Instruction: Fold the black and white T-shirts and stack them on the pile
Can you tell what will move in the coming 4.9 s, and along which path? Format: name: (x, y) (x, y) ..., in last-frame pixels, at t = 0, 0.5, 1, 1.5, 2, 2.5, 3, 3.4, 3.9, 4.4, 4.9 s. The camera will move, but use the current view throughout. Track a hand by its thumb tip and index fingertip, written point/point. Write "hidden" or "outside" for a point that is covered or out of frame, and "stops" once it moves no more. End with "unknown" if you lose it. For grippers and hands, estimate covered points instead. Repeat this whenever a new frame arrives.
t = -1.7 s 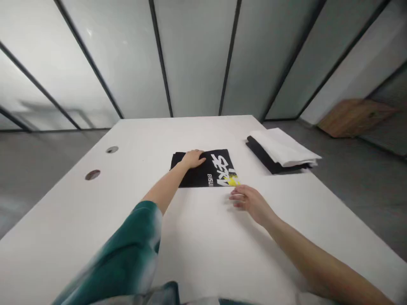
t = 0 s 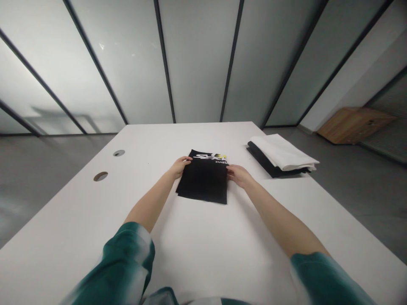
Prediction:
black printed T-shirt: (205, 176) (209, 151) (208, 167) (208, 168) (207, 162) (206, 166) (206, 166) (206, 166) (207, 166) (203, 170) (279, 152)
left hand: (192, 162)/(193, 159) (195, 129)/(198, 134) (191, 174)/(192, 170) unknown
right hand: (225, 168)/(227, 167) (234, 137)/(235, 138) (229, 174)/(228, 172) (226, 169)/(228, 164) (222, 157)/(221, 155) (211, 170)/(212, 163) (231, 162)/(228, 161) (221, 168)/(223, 166) (221, 162)/(219, 161) (210, 168)/(211, 161) (287, 151)/(287, 144)

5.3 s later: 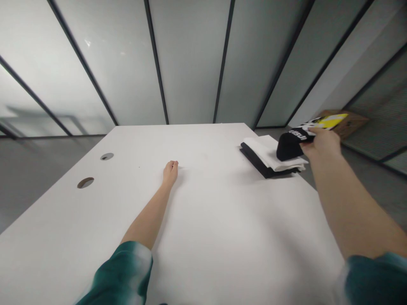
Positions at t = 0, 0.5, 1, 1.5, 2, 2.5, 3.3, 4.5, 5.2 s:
black printed T-shirt: (304, 137) (275, 148) stops
left hand: (176, 162)/(178, 166) (176, 163)/(178, 167) (176, 163)/(178, 166) (182, 174)/(178, 163) (187, 177)/(178, 167) stops
right hand: (312, 130)/(316, 122) (285, 155)/(294, 154) unknown

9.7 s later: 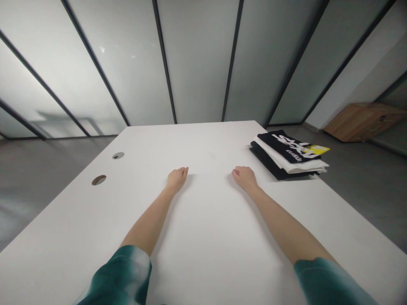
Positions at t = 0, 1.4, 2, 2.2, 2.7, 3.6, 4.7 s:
black printed T-shirt: (291, 147) (291, 147) (291, 147) (291, 147) (291, 147) (291, 147) (245, 151)
left hand: (186, 168)/(185, 176) (194, 176)/(187, 167) (193, 176)/(187, 167) (193, 178)/(186, 168) (189, 182)/(185, 174) (186, 182)/(186, 178) (186, 181)/(186, 178)
right hand: (235, 171)/(235, 177) (223, 175)/(229, 165) (223, 175)/(229, 165) (224, 177)/(229, 167) (226, 181)/(230, 170) (248, 167)/(245, 168) (234, 159)/(234, 160)

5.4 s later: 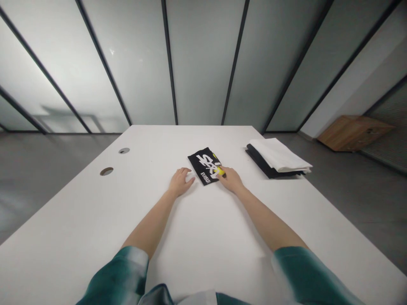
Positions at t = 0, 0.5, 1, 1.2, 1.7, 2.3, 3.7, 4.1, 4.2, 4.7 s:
black printed T-shirt: (207, 165) (200, 171) (189, 178) (190, 179) (193, 180) (167, 171) (131, 163) (126, 157) (138, 170) (133, 182)
left hand: (194, 179)/(193, 171) (195, 175)/(197, 177) (168, 162)/(166, 159) (187, 174)/(184, 169) (197, 175)/(202, 181) (117, 167)/(109, 164) (64, 142)/(79, 137) (119, 103)/(124, 101) (139, 120)/(143, 127) (103, 149)/(109, 151)

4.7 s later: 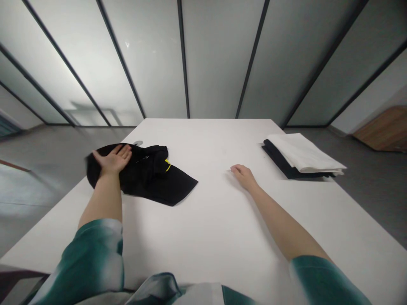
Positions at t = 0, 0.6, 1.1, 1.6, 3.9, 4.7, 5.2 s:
black printed T-shirt: (145, 174) (150, 178) (140, 160) (127, 169) (117, 179) stops
white T-shirt: (304, 152) (304, 152) (304, 152) (304, 152) hidden (214, 164) (204, 163)
left hand: (118, 141)/(124, 144) (156, 166)/(155, 162) (161, 165)/(152, 159) (130, 165)/(129, 162) (171, 154)/(168, 150) (191, 168)/(191, 169) (196, 177)/(197, 172)

